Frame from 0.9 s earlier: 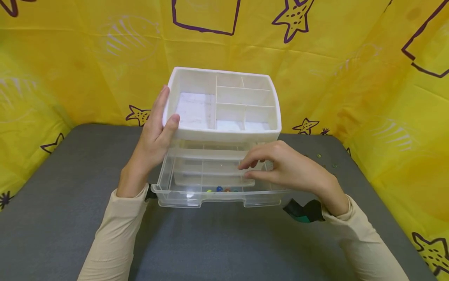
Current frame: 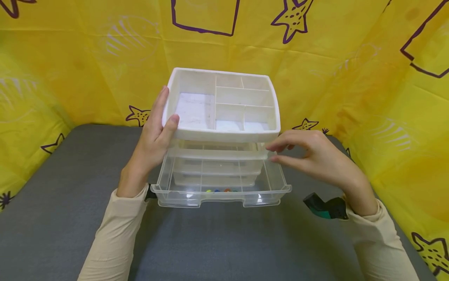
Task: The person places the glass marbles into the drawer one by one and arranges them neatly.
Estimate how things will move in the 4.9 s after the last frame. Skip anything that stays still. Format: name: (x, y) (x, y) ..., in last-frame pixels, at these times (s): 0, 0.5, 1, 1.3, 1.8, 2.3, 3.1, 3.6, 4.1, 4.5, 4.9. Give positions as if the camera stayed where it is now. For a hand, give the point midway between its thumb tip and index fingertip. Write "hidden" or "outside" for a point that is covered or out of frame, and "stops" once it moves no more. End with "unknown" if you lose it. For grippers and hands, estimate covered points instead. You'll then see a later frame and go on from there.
right hand: (269, 159) (280, 155) (281, 152) (281, 152) (284, 152) (287, 154) (296, 156) (300, 160) (302, 165) (304, 168) (304, 169)

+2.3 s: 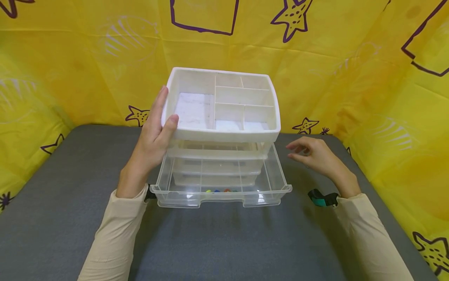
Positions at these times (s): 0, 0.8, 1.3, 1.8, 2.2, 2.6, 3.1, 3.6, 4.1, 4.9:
pale amber glass marble: hidden hidden hidden hidden hidden (306, 167) (304, 166) (300, 164) (298, 161) (299, 157)
right hand: (287, 153) (297, 156) (300, 160) (303, 164) (304, 167) (305, 169) (302, 168) (299, 166) (296, 163) (298, 159)

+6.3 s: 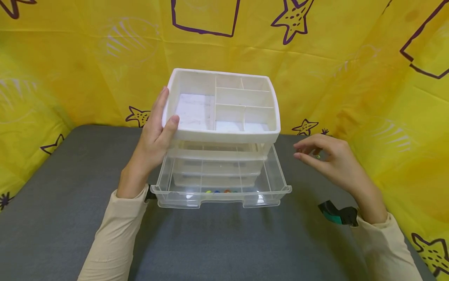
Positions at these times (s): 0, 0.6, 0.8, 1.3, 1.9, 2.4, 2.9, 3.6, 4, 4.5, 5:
pale amber glass marble: (297, 151) (284, 155) (280, 156) (269, 163) (256, 172) (248, 176) (241, 178) (241, 185) (225, 187) stops
right hand: (295, 157) (281, 162) (276, 164) (261, 170) (247, 180) (239, 183) (235, 185) (237, 191) (237, 190) (242, 182) (257, 179)

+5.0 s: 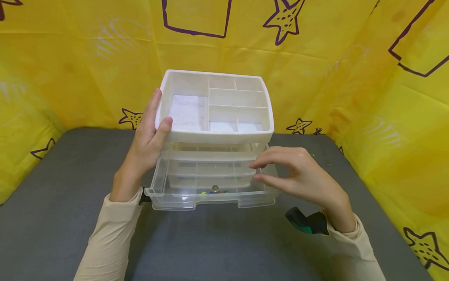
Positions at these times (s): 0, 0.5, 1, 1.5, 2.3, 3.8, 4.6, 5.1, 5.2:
right hand: (251, 178) (275, 173) (289, 168) (303, 161) (310, 157) (319, 171) (323, 177) (319, 175) (318, 174)

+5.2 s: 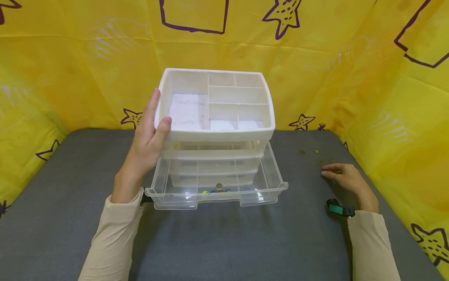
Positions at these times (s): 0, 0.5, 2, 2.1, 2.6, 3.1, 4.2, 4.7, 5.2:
orange-brown glass marble: (324, 170) (321, 164) (314, 153) (314, 153) (308, 153) (304, 154) (288, 160) (282, 166) (277, 169)
right hand: (322, 171) (319, 166) (312, 156) (311, 156) (306, 157) (301, 158) (285, 165) (277, 171) (272, 174)

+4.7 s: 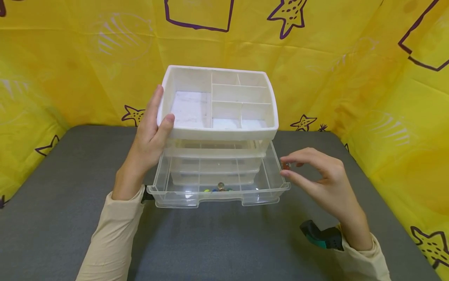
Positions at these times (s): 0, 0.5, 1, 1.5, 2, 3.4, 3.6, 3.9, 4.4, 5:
orange-brown glass marble: (286, 166) (282, 169) (269, 170) (254, 171) (245, 175) (235, 187) stops
right hand: (281, 171) (276, 174) (265, 175) (250, 178) (240, 183) (231, 189) (231, 187) (236, 179) (261, 160) (278, 157)

